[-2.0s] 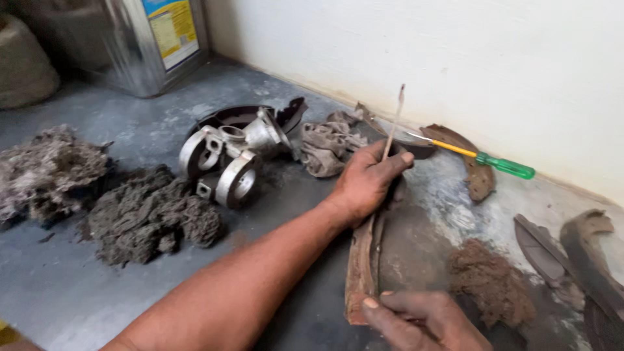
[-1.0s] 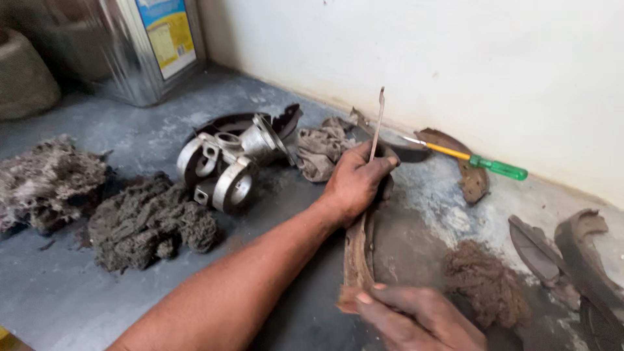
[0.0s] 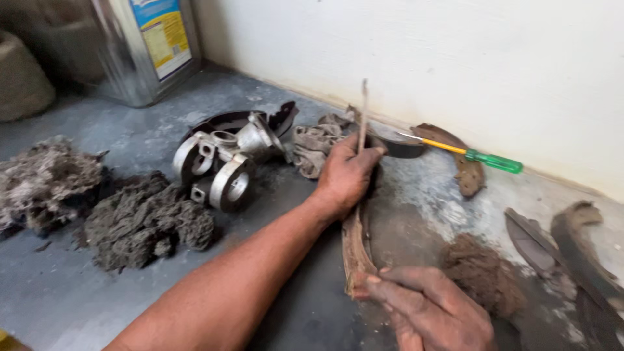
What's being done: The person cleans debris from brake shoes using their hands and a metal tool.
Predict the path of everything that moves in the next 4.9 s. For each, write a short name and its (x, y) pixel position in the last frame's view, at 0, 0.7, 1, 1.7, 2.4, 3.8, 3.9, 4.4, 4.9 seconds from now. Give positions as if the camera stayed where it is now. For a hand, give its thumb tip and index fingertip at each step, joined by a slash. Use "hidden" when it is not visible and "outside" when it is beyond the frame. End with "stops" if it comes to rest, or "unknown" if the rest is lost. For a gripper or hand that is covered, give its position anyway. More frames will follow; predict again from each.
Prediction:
rusty brake shoe with lever arm: (356, 219) (357, 217) (360, 218) (362, 214) (388, 232) (390, 243) stops
folded reddish sandpaper piece: (361, 285) (374, 279) (387, 282) (360, 292) (423, 234) (420, 241) (412, 237) (416, 238) (427, 237)
left hand: (382, 147)/(382, 151) (388, 146)/(387, 152) (385, 149)/(385, 154) (389, 150)/(390, 153) (420, 160)/(419, 198) (433, 171)/(426, 198) (432, 172)/(427, 198) (434, 175)/(432, 201) (434, 177)/(428, 202)
right hand: (388, 289)/(372, 281) (420, 291)/(409, 265) (414, 294)/(402, 270) (380, 295)/(372, 290) (443, 242)/(440, 224) (426, 253)/(425, 233) (415, 246)/(422, 233) (410, 242)/(414, 230) (427, 242)/(433, 237)

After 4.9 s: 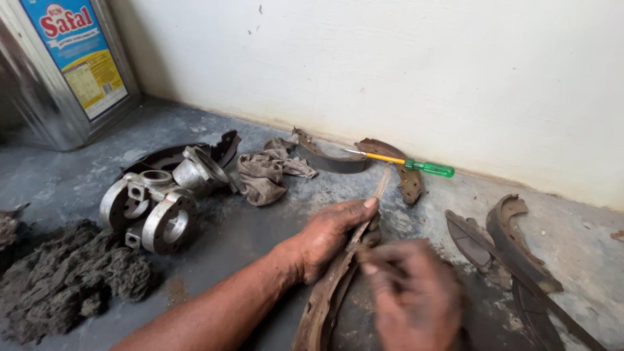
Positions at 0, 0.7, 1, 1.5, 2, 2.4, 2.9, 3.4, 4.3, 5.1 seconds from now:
rusty brake shoe with lever arm: (336, 273) (329, 279) (328, 281) (330, 284) (326, 285) (339, 275) (331, 266) (334, 275) (341, 285) (326, 293)
folded reddish sandpaper piece: (371, 258) (351, 278) (353, 270) (353, 269) (341, 272) (371, 262) (356, 257) (370, 258) (387, 254) (386, 252)
left hand: (370, 199)/(370, 223) (371, 196)/(368, 224) (371, 196)/(368, 221) (371, 198)/(370, 224) (367, 194)/(363, 221) (366, 202)/(375, 228) (353, 190)/(362, 223) (353, 179)/(367, 167) (317, 344)/(327, 301) (302, 327)/(283, 268)
right hand: (372, 264)/(376, 258) (355, 280)/(356, 273) (358, 277)/(365, 271) (350, 270)/(357, 272) (334, 279)/(343, 287) (368, 260)/(370, 259) (356, 267)/(366, 277) (363, 255)/(373, 258) (381, 253)/(385, 245) (379, 249)/(385, 244)

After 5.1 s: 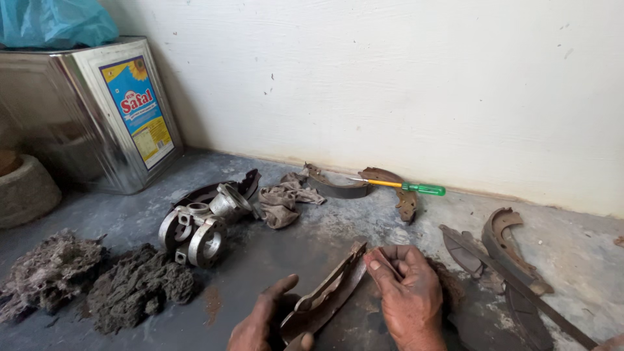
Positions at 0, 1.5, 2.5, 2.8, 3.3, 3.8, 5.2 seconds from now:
rusty brake shoe with lever arm: (330, 295) (341, 287) (341, 274) (347, 266) (336, 268) (340, 264) (337, 269)
folded reddish sandpaper piece: (380, 262) (402, 263) (399, 258) (409, 259) (373, 279) hidden hidden
left hand: (309, 321)/(295, 275) (297, 340)/(314, 318) (318, 292)/(306, 259) (321, 289)/(312, 272) (316, 294)/(313, 277) (319, 291)/(313, 276) (312, 290)/(308, 280)
right hand: (373, 260)/(380, 256) (396, 261)/(397, 254) (391, 257)/(392, 248) (399, 258)/(404, 247) (372, 302)/(354, 276) (364, 299)/(342, 271) (372, 308)/(357, 271)

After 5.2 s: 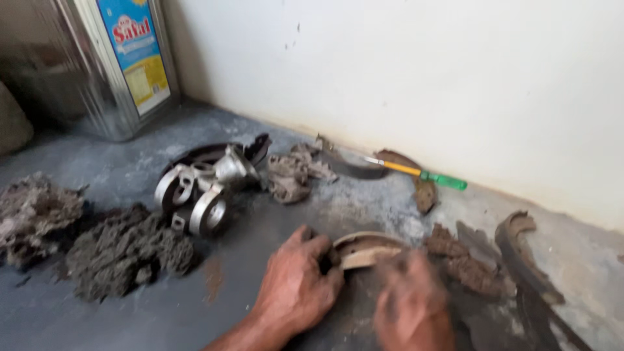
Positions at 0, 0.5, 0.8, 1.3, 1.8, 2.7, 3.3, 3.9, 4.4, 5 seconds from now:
folded reddish sandpaper piece: hidden (386, 254) (376, 257) (358, 262) (355, 265) (386, 248) hidden hidden hidden (421, 258)
left hand: (334, 270)/(328, 258) (335, 271)/(328, 260) (336, 270)/(330, 259) (337, 269)/(330, 257) (338, 269)/(331, 257) (332, 301)/(321, 249) (335, 303)/(323, 252) (340, 302)/(324, 251) (337, 308)/(327, 255) (342, 307)/(351, 268)
right hand: (389, 291)/(376, 251) (384, 283)/(372, 250) (367, 286)/(353, 249) (359, 279)/(355, 246) (356, 278)/(353, 247) (367, 270)/(364, 246) (364, 282)/(349, 251) (383, 288)/(371, 259) (391, 270)/(387, 254) (411, 259)/(408, 244)

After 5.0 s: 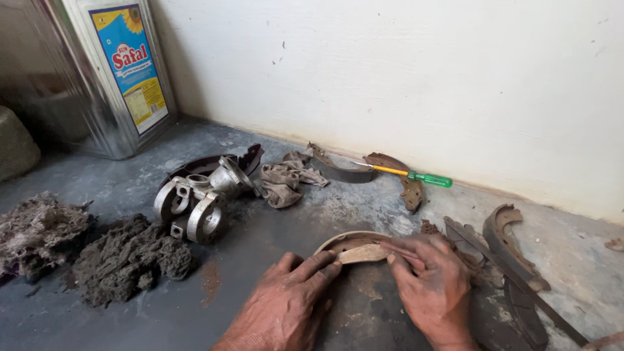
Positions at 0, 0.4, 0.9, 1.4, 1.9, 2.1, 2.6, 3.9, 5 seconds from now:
folded reddish sandpaper piece: (402, 253) (364, 256) hidden hidden hidden hidden (377, 247) hidden (404, 246)
left hand: (327, 303)/(336, 266) (324, 303)/(338, 264) (321, 303)/(335, 267) (322, 305)/(334, 266) (321, 304)/(338, 262) (320, 306)/(338, 263) (323, 303)/(337, 264) (324, 300)/(336, 261) (325, 301)/(324, 251)
right hand: (392, 255)/(390, 241) (373, 259)/(367, 248) (379, 257)/(374, 247) (380, 253)/(374, 244) (369, 255)/(363, 247) (376, 258)/(371, 252) (385, 259)/(382, 246) (378, 268)/(378, 263) (401, 247)/(395, 236)

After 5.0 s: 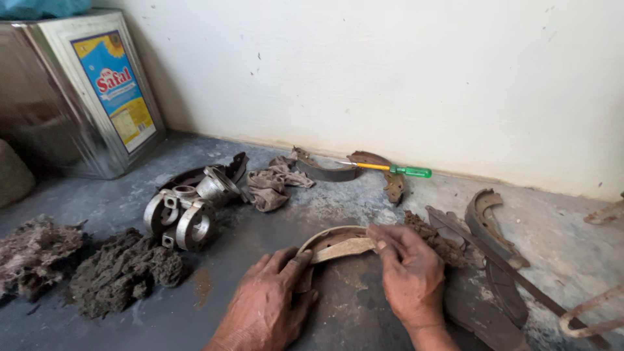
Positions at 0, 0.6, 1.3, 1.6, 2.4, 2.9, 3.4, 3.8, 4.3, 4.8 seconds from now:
rusty brake shoe with lever arm: (335, 243) (331, 237) (327, 245) (336, 247) (346, 235) (348, 242) stops
folded reddish sandpaper piece: (385, 239) hidden hidden (356, 245) (331, 268) (326, 280) (354, 271) (353, 261) (371, 255) (371, 256)
left hand: (312, 297)/(309, 249) (307, 291)/(308, 259) (305, 292)/(297, 249) (321, 296)/(307, 234) (338, 241)/(330, 230) (340, 242)/(328, 238) stops
right hand: (382, 240)/(377, 230) (338, 262)/(328, 246) (332, 260)/(324, 252) (356, 251)/(348, 234) (331, 271)/(322, 255) (339, 283)/(325, 271) (354, 276)/(346, 252) (363, 264)/(360, 253) (372, 251)/(374, 251) (369, 248)/(375, 251)

